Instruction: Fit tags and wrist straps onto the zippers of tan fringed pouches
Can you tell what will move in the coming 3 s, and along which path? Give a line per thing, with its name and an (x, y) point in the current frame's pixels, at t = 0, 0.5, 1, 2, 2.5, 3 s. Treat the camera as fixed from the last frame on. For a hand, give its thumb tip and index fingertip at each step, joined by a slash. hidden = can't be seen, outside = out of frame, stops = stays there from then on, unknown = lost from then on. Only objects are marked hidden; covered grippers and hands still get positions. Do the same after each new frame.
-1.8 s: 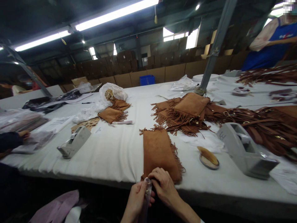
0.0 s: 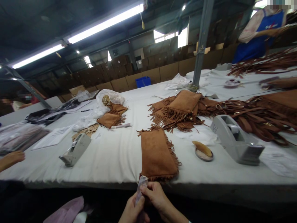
wrist strap in clear plastic sleeve: (140, 197) (141, 198) (142, 194) (143, 191) (144, 199) (147, 201)
left hand: (148, 191)/(154, 194) (149, 192)/(154, 200) (149, 191)/(149, 190) (149, 192)/(147, 184) unknown
right hand: (145, 186)/(148, 193) (148, 189)/(147, 193) (149, 185)/(149, 191) (149, 185)/(149, 191) (149, 175)/(151, 187) (154, 171)/(156, 182)

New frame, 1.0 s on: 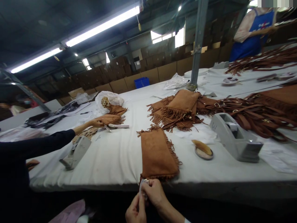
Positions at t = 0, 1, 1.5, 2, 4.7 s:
wrist strap in clear plastic sleeve: (142, 195) (143, 192) (145, 200) (148, 202) hidden
right hand: (150, 186)/(150, 192) (150, 186)/(150, 192) (149, 176)/(152, 188) (155, 172)/(156, 182) (251, 178)/(251, 182)

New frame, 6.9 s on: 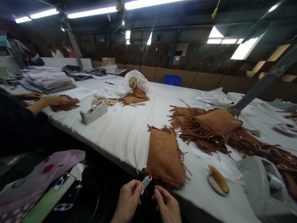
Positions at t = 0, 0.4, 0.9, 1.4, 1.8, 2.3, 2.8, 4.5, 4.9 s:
tan fringed suede pouch: (165, 155) (165, 155) (165, 155) (165, 155) (165, 155) (167, 158) (166, 158) (153, 139) (159, 140)
wrist strap in clear plastic sleeve: (143, 186) (144, 188) (141, 195) (144, 190) (142, 195) (139, 210) (143, 200) (160, 180) (163, 186)
left hand: (150, 182)/(151, 189) (150, 184)/(151, 192) (150, 182)/(148, 189) (150, 184)/(151, 187) (150, 183)/(147, 191) (151, 194)/(146, 182) (152, 191)/(145, 178) (160, 170)/(159, 179) (162, 176)/(164, 181)
right hand: (159, 187)/(157, 189) (151, 186)/(153, 178) (152, 186)/(155, 176) (152, 186)/(156, 178) (151, 187)/(154, 176) (152, 179)/(150, 180) (157, 178)/(148, 189) (175, 142)/(169, 143) (173, 183)/(167, 183)

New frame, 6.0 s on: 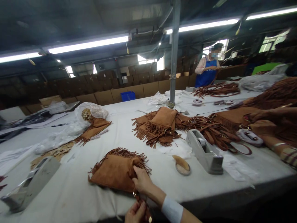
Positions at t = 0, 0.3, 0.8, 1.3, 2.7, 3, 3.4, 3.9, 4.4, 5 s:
tan fringed suede pouch: (116, 172) (117, 172) (121, 174) (121, 174) (118, 177) (113, 179) (112, 180) (111, 178) (111, 183) (111, 183)
wrist strap in clear plastic sleeve: (147, 196) (148, 192) (162, 204) (162, 208) hidden (155, 205) stops
piece of clear tape: hidden hidden hidden hidden hidden hidden (182, 148) (148, 176) (151, 180) (149, 171)
right hand: (141, 180)/(137, 173) (155, 171)/(156, 181) (164, 184)/(161, 184) (171, 184)/(167, 177) unknown

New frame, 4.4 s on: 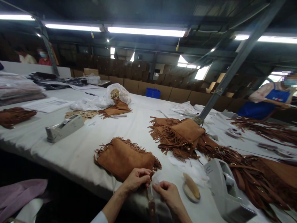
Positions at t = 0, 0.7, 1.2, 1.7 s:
wrist strap in clear plastic sleeve: (151, 203) (151, 201) (151, 202) (143, 207)
piece of clear tape: (156, 179) (158, 170) (154, 172) (141, 195)
left hand: (159, 177)/(157, 181) (159, 176)/(158, 180) (158, 177)/(157, 181) (136, 185)/(145, 203)
right hand: (158, 183)/(163, 191) (167, 170)/(167, 170) (157, 175)/(156, 175) (151, 200)/(148, 193)

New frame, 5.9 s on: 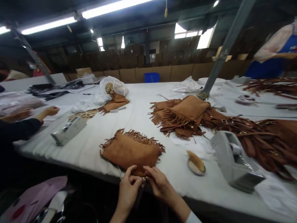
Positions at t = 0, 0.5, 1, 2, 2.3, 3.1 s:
wrist strap in clear plastic sleeve: (139, 194) (141, 195) (137, 196) (133, 198) (134, 194) (135, 188)
left hand: (149, 176)/(144, 167) (147, 174)/(141, 164) (139, 174)/(141, 177) (139, 183)/(142, 189) (143, 186)/(140, 191) (143, 186)/(144, 191)
right hand: (156, 178)/(149, 168) (159, 178)/(156, 179) (147, 180)/(146, 187) (144, 178)/(146, 187) (146, 177)/(146, 187) (143, 183)/(145, 190)

